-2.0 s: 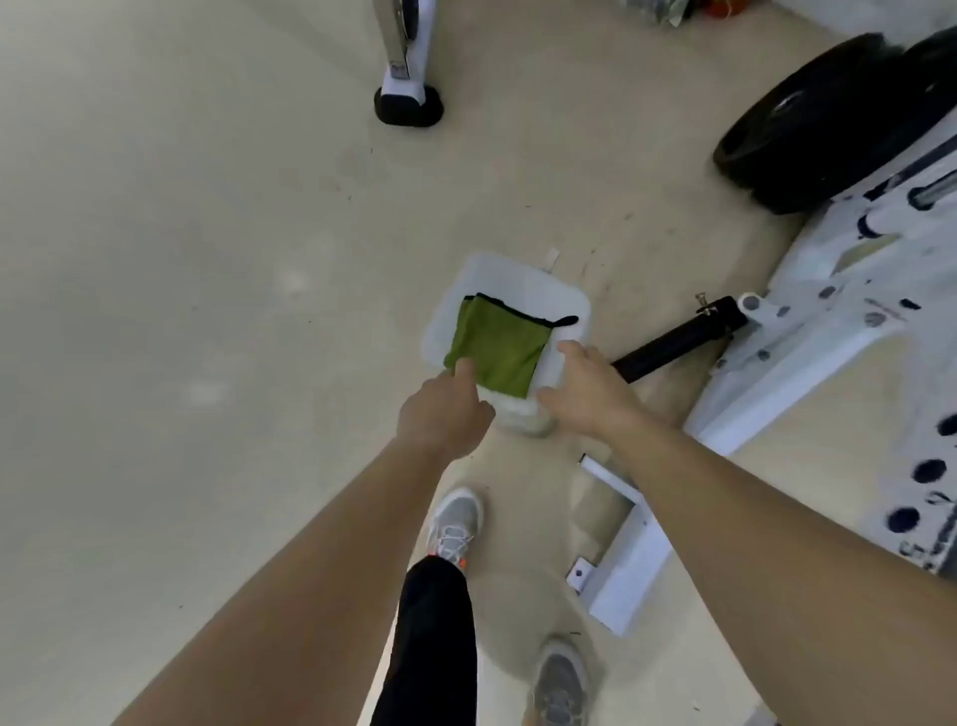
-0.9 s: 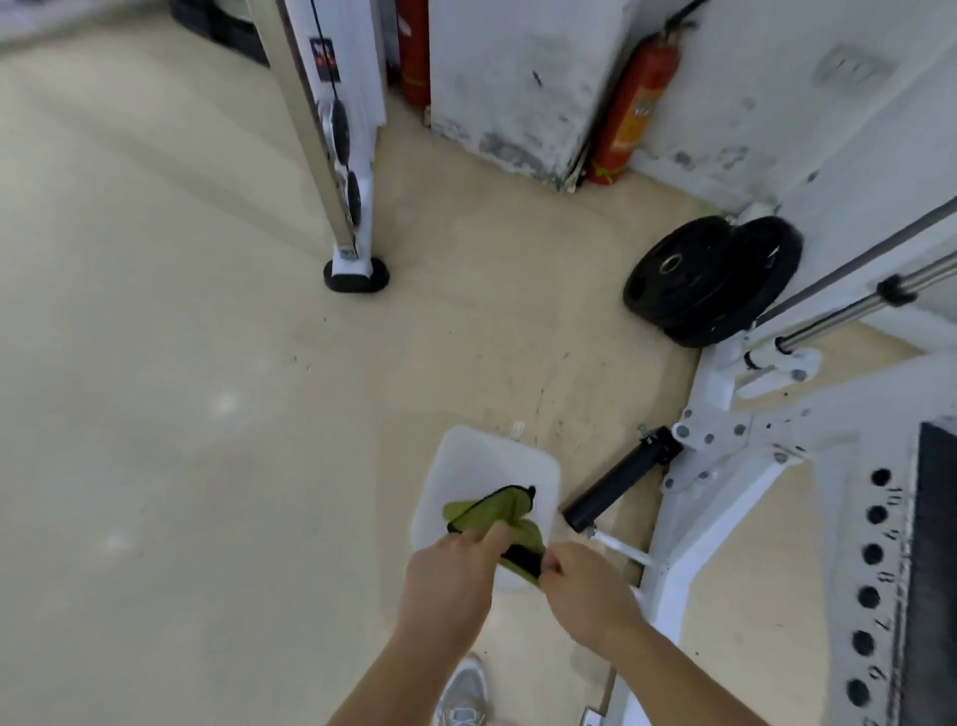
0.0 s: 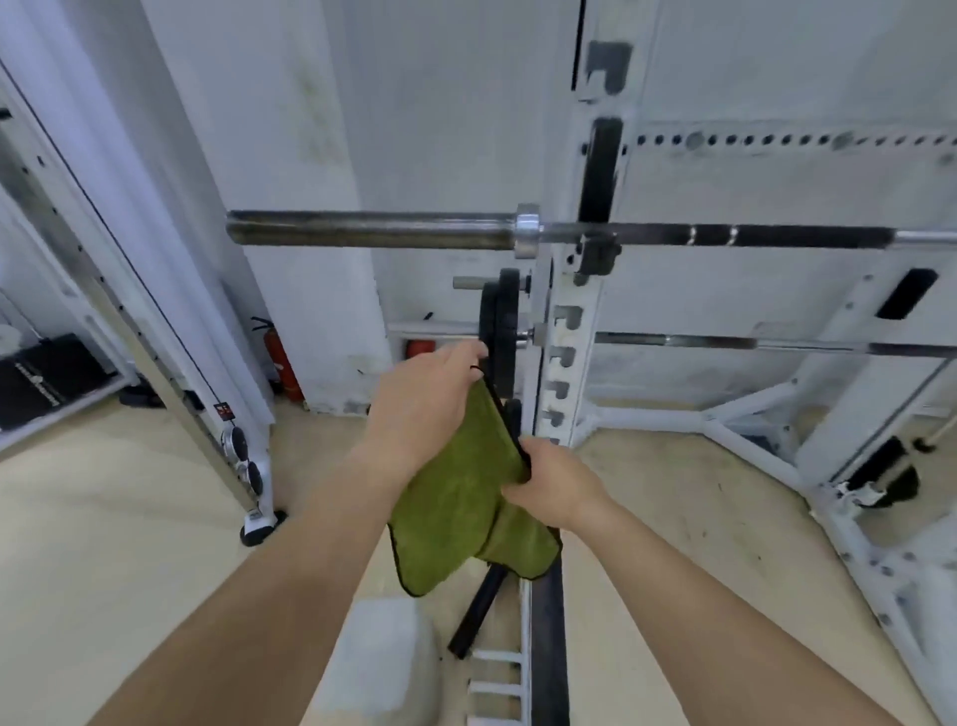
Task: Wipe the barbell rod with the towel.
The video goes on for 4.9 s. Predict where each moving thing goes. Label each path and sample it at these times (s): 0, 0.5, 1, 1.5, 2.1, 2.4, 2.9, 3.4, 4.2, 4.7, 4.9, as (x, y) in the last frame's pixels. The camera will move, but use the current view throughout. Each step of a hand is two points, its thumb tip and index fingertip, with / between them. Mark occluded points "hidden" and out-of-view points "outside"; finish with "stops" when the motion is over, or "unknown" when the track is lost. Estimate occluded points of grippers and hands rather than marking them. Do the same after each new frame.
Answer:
green and gray towel: (467, 494) (739, 350) (780, 216) (718, 243) (781, 236) (709, 248) (795, 244) (715, 243) (731, 242) (892, 246) (900, 249)
left hand: (476, 369)/(479, 356) (686, 186)/(657, 208) (704, 95)/(707, 70) (713, 217)/(671, 234) (779, 209)/(745, 238) (716, 201)/(681, 237) (801, 212)/(761, 238) (693, 217)/(677, 232) (732, 199)/(693, 222) (921, 210)/(871, 231) (937, 221)/(888, 227)
right hand: (503, 489)/(508, 479) (858, 320)/(836, 345) (923, 99)/(942, 104) (722, 270)/(729, 227) (774, 252)/(792, 237) (707, 252)/(716, 233) (790, 250)/(808, 239) (736, 252)/(736, 210) (795, 204)/(748, 233) outside/(931, 240) outside/(925, 238)

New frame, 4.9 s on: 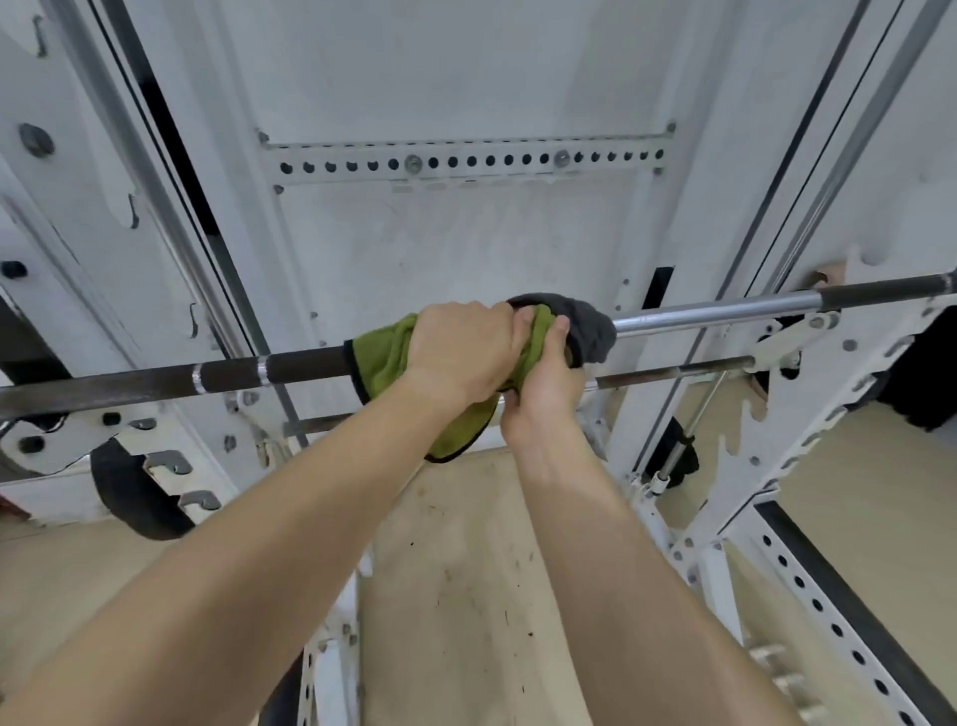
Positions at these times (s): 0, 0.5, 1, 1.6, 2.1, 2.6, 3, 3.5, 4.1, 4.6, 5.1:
green and gray towel: (493, 356) (220, 403) (177, 426) (195, 395) (93, 408) outside outside outside outside outside (1, 407)
left hand: (518, 322)/(494, 319) (193, 362)/(176, 372) (160, 448)/(165, 435) (191, 387)/(222, 352) (122, 425)/(145, 390) outside outside outside outside outside outside
right hand: (553, 317)/(533, 328) (229, 374)/(222, 396) (152, 381)/(166, 332) (198, 385)/(218, 345) (116, 399)/(77, 349) outside outside outside outside (69, 403)/(100, 338) (81, 387)/(108, 346)

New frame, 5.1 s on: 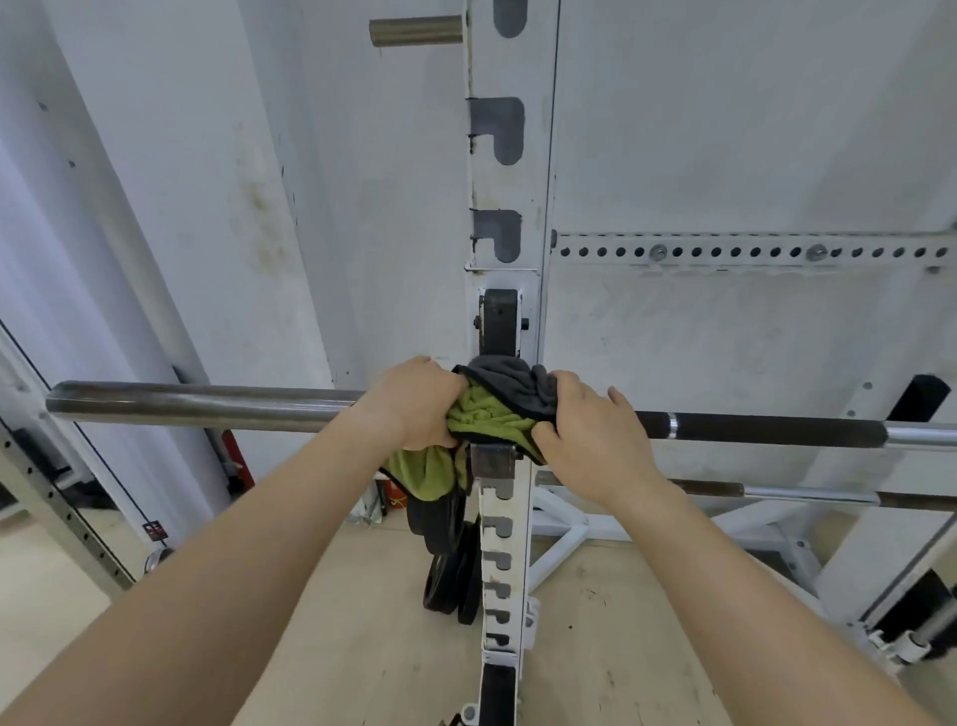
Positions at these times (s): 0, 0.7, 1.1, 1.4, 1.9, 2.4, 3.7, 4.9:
green and gray towel: (478, 419) (505, 419) (674, 426) (689, 448) (863, 453) (798, 446) outside outside
left hand: (462, 439)/(452, 407) (443, 394)/(474, 387) (677, 421)/(651, 391) (677, 399)/(655, 431) outside/(893, 432) (798, 440)/(774, 427) outside outside
right hand: (546, 415)/(551, 386) (599, 386)/(601, 379) (802, 355)/(813, 336) (743, 430)/(711, 395) outside (832, 460)/(840, 438) outside outside

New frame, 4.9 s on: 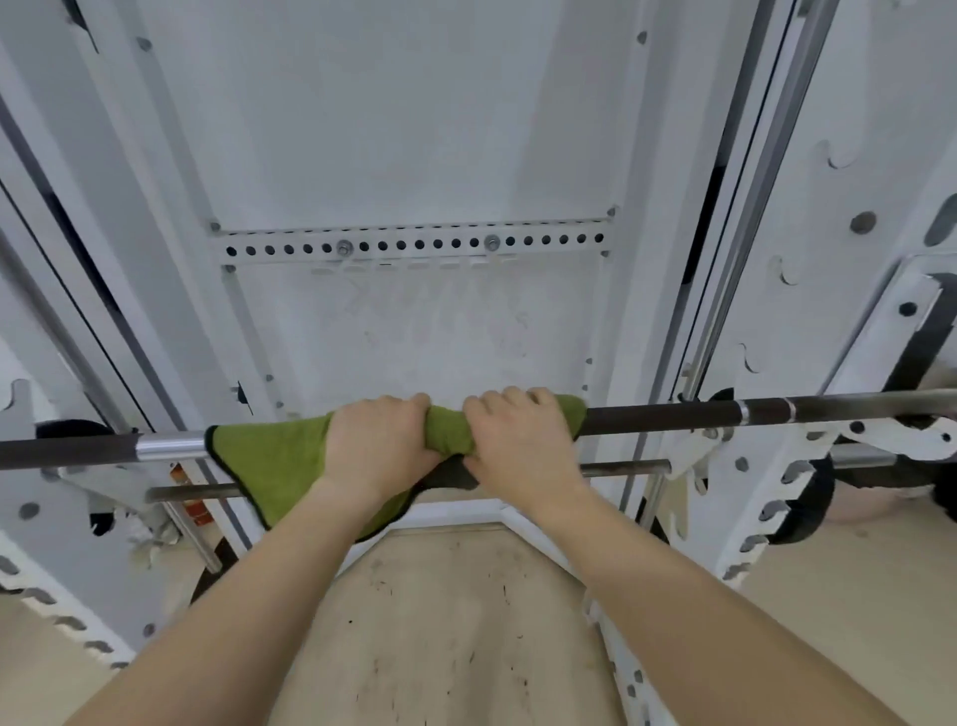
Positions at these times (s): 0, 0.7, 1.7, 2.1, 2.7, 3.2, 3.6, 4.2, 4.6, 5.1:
green and gray towel: (419, 446) (552, 439) (722, 428) (632, 427) (755, 436) (634, 430) (711, 431) (891, 403) (896, 400) outside
left hand: (449, 440)/(411, 430) (604, 429)/(565, 416) (764, 418)/(744, 396) (624, 429)/(606, 409) (808, 407)/(786, 401) (568, 442)/(574, 421) (733, 425)/(717, 402) (907, 393)/(860, 363) (917, 380)/(895, 364) outside
right hand: (477, 458)/(486, 432) (626, 446)/(636, 415) (789, 438)/(797, 413) (642, 440)/(650, 420) (841, 431)/(839, 413) (618, 450)/(630, 422) (783, 439)/(760, 398) outside/(946, 375) outside outside

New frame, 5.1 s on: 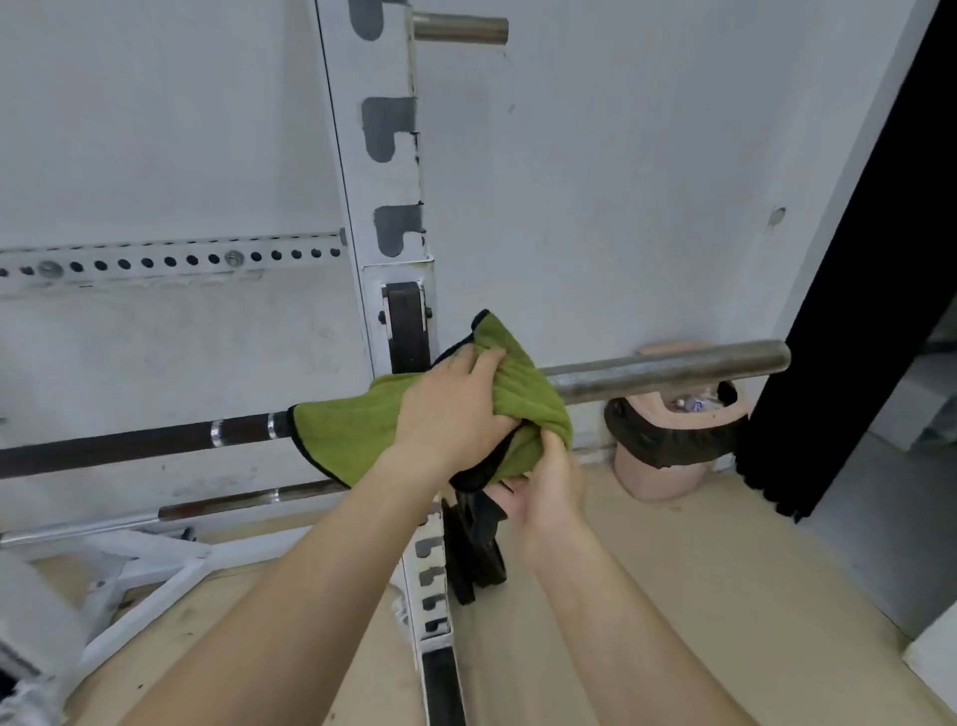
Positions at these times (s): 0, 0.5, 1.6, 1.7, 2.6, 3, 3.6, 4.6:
green and gray towel: (449, 412) (443, 412) (550, 385) (557, 386) (525, 400) (634, 381) (556, 390) (701, 372)
left hand: (528, 405)/(503, 347) (468, 405)/(475, 343) (526, 406)/(524, 368) (543, 410)/(533, 360) (502, 427)/(498, 368) (614, 404)/(606, 362) (523, 411)/(515, 374) (664, 393)/(636, 350)
right hand: (530, 425)/(519, 415) (464, 442)/(451, 444) (590, 384)/(547, 350) (577, 400)/(549, 339) (542, 404)/(536, 373) (643, 388)/(641, 352) (557, 442)/(553, 360) (675, 400)/(661, 357)

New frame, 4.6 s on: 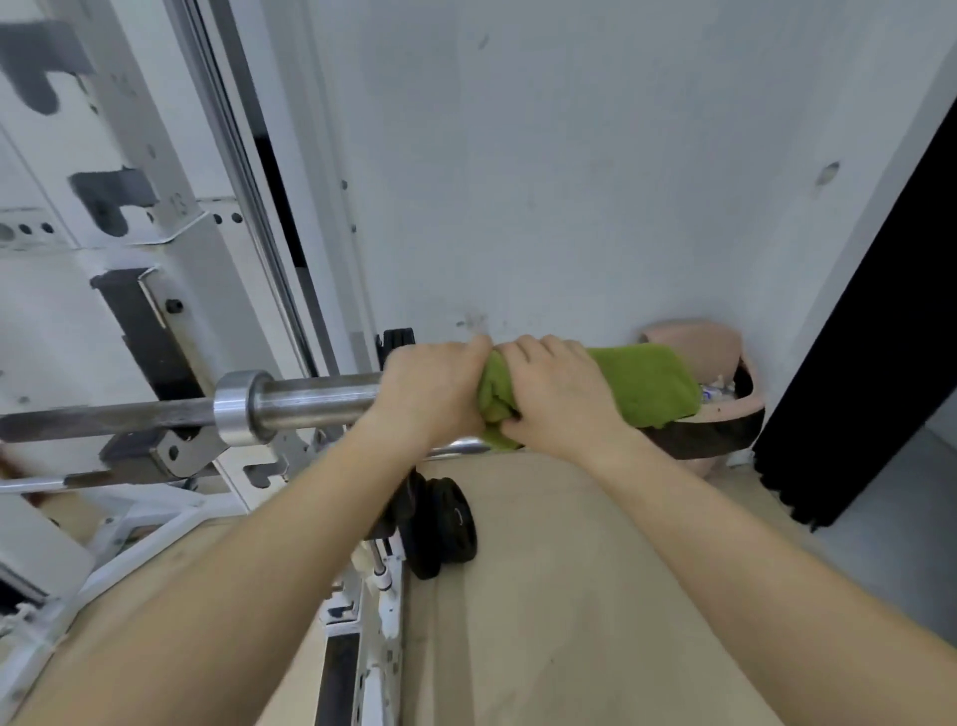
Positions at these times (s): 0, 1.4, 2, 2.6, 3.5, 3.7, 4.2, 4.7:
green and gray towel: (553, 389) (487, 380) (425, 401) (447, 401) (429, 399) (519, 391) (581, 373) (666, 408)
left hand: (499, 413)/(471, 357) (406, 429)/(400, 371) (350, 451)/(372, 403) (389, 437)/(383, 376) (343, 430)/(318, 402) (456, 427)/(438, 397) (528, 393)/(533, 376) (646, 388)/(637, 352)
right hand: (516, 422)/(511, 365) (438, 380)/(475, 371) (367, 414)/(404, 379) (389, 397)/(424, 376) (334, 382)/(392, 385) (467, 362)/(510, 380) (565, 306)/(596, 359) (690, 365)/(676, 419)

